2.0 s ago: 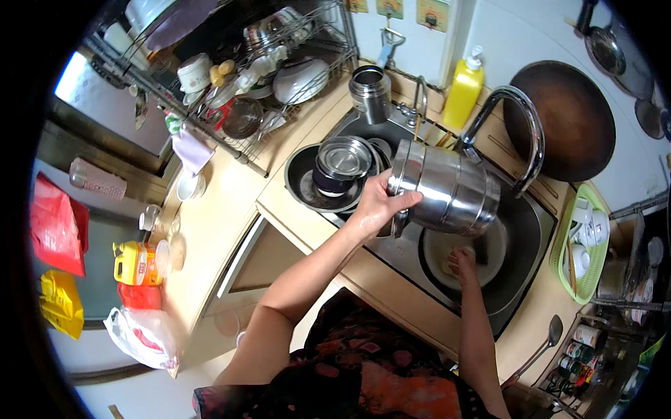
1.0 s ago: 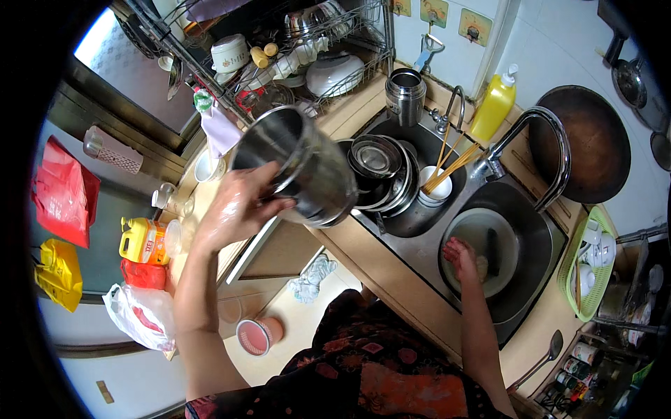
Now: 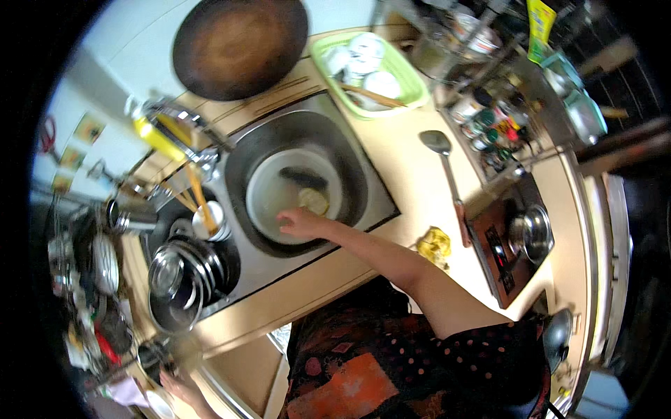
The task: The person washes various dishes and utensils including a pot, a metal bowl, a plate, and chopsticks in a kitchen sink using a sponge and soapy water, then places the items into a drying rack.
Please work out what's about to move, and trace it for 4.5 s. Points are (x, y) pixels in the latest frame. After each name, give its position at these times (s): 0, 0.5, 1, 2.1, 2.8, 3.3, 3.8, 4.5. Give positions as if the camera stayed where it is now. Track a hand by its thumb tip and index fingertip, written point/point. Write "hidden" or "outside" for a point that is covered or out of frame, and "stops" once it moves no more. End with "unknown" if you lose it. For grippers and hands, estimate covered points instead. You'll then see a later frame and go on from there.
small steel saucepan with black handle: (530, 234) (530, 234) (499, 194) (278, 194) (279, 194) (278, 190) (282, 190) (282, 185)
white and yellow sponge cloth: (312, 201) (312, 201) (312, 201) hidden (290, 219) (290, 215) (261, 229) (316, 191)
left hand: (180, 367)/(160, 364) (198, 289)/(188, 279) (399, 270)/(405, 257) (273, 230)/(272, 235) (275, 231)/(274, 240) (276, 229)/(280, 236) (261, 216)/(275, 213) (259, 191)/(265, 181)
right hand: (286, 229)/(283, 217) (502, 226)/(516, 214) (481, 225)/(485, 220) (289, 203)/(283, 187) (277, 209)/(276, 209) (281, 213)/(280, 208) (259, 235)/(266, 221) (317, 190)/(327, 178)

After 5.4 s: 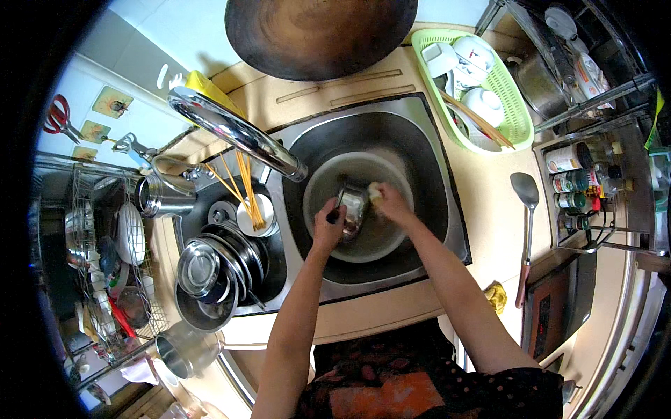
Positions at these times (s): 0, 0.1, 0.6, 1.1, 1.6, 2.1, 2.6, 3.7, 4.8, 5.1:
small steel saucepan with black handle: (352, 209) (353, 208) (356, 217) (340, 202) (343, 211) (355, 226) (338, 205) (336, 201) (343, 196) (338, 205)
white and yellow sponge cloth: (375, 196) (365, 200) (388, 200) (359, 210) (371, 210) (371, 220) (371, 230) (371, 215) hidden hidden
left hand: (344, 207)/(336, 198) (344, 206)/(337, 198) (330, 211)/(331, 209) (335, 197)/(333, 193) (330, 204)/(333, 206) (358, 247)/(358, 240) (338, 228)/(324, 217) (343, 233)/(345, 238) (343, 253)/(332, 238) (336, 272)/(324, 252)
right hand: (370, 203)/(374, 190) (360, 212)/(363, 194) (377, 182)/(364, 188) (345, 225)/(354, 199) (367, 189)/(353, 192) (367, 189)/(359, 190) (370, 206)/(365, 186) (340, 220)/(342, 202) (355, 216)/(348, 197) (355, 217)/(356, 202)

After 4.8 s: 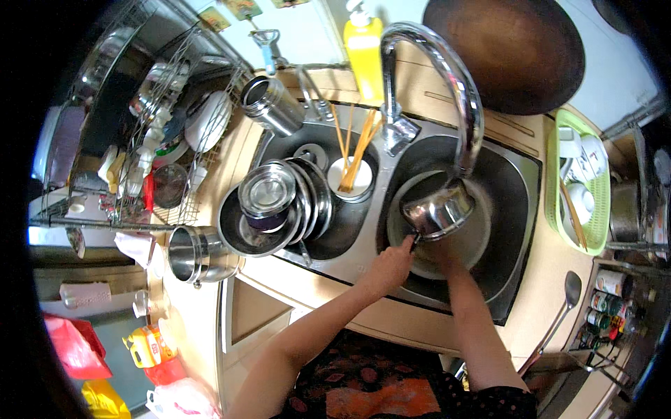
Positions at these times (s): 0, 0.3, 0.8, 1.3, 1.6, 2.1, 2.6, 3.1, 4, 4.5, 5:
small steel saucepan with black handle: (438, 208) (433, 213) (230, 177) (235, 149) stops
white and yellow sponge cloth: hidden hidden hidden (453, 239) (453, 239) (453, 239) (453, 239) (453, 239) (440, 236) (405, 223) (426, 227)
dark steel wool scourer: (435, 209) (435, 209) (435, 209) (435, 209) (435, 209) (422, 219) (424, 221) (370, 220) (277, 184) stops
left hand: (411, 256)/(407, 238) (397, 269)/(396, 246) (251, 230)/(259, 232) (234, 184)/(234, 180) (233, 194)/(223, 175) (340, 233)/(343, 211) (381, 256)/(387, 241) (367, 226)/(357, 204) (351, 219)/(355, 197) (404, 209)/(412, 215) (415, 209)/(421, 204)
right hand: (427, 230)/(431, 211) (425, 231)/(432, 219) (429, 224)/(434, 218) (427, 230)/(430, 208) (431, 227)/(436, 206) (425, 234)/(426, 217) (420, 221)/(430, 217) (367, 238)/(374, 205) (424, 234)/(437, 219) (395, 227)/(397, 218) (427, 207)/(420, 209)

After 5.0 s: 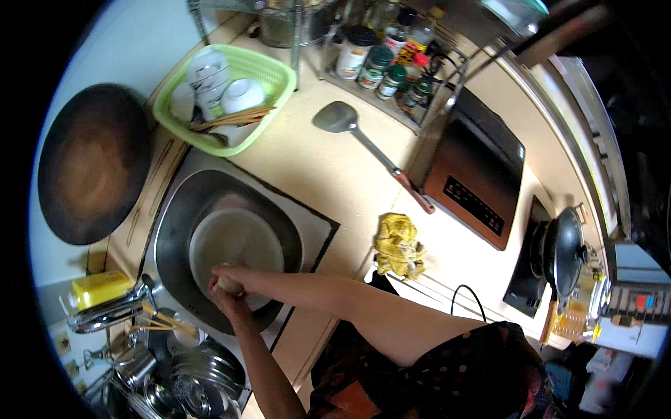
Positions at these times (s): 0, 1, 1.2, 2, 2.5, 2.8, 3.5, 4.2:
white and yellow sponge cloth: (228, 284) hidden hidden hidden (215, 335) (205, 413) stops
yellow patterned rag: (398, 246) (398, 246) (398, 246) (398, 246) (398, 246) (398, 246) (366, 240) (201, 194)
left hand: (215, 285)/(217, 273) (244, 286)/(245, 289) (265, 291)/(267, 290) (275, 287)/(271, 277) (203, 348)/(208, 350) outside (210, 369)/(192, 363) (250, 331)/(226, 324)
right hand: (214, 275)/(217, 278) (215, 305)/(216, 306) (222, 309)/(225, 310) (222, 291)/(229, 287) (223, 297)/(218, 300) (278, 259)/(272, 258) (371, 247)/(368, 213) (206, 177)/(199, 166)

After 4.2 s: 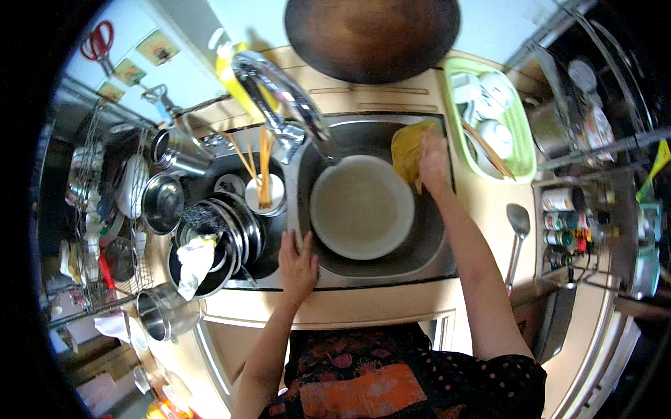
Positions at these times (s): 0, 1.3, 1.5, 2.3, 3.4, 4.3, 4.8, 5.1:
yellow patterned rag: (413, 150) (314, 273) (361, 282) (396, 210) (328, 218) (362, 230) (341, 216) (354, 206)
left hand: (313, 257)/(309, 233) (287, 278)/(278, 260) (313, 280)/(314, 262) (382, 231)/(378, 221) (331, 197)/(339, 197) (343, 202)/(338, 207) (336, 201)/(345, 202) (331, 202)/(329, 203)
right hand: (422, 144)/(425, 131) (312, 304)/(297, 298) (362, 310)/(353, 300) (398, 212)/(400, 200) (324, 222)/(325, 209) (362, 209)/(373, 198) (339, 197)/(340, 193) (369, 206)/(374, 195)

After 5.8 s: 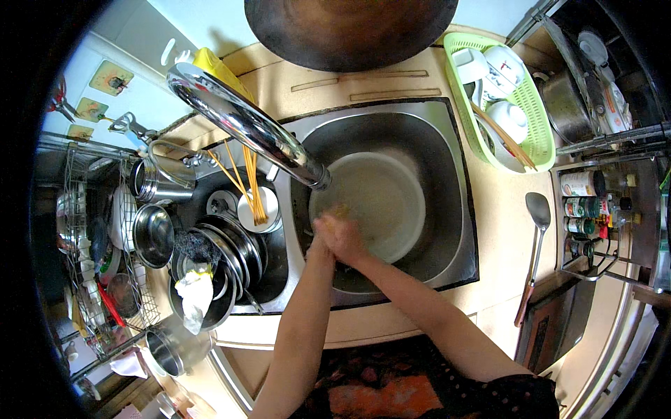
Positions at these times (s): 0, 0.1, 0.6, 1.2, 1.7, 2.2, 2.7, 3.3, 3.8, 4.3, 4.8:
yellow patterned rag: (335, 215) (338, 215) (349, 219) (334, 219) (352, 210) (333, 211) (363, 221) (355, 217) (347, 213) (333, 227) (362, 213)
left hand: (337, 215)/(346, 208) (339, 210)/(350, 207) (351, 214)/(333, 210) (336, 205)/(349, 205) (351, 213)/(332, 207) (337, 202)/(345, 203) (347, 213)/(347, 211) (344, 212)/(353, 215) (351, 214)/(336, 210) (337, 206)/(351, 208) (345, 209)/(334, 206)
right hand: (321, 222)/(326, 222) (331, 204)/(336, 207) (368, 228)/(372, 209) (322, 226)/(324, 216) (374, 224)/(370, 205) (331, 229)/(333, 219) (371, 203)/(374, 198) (335, 211)/(335, 212) (372, 228)/(366, 211) (327, 234)/(329, 228) (372, 213)/(376, 198)

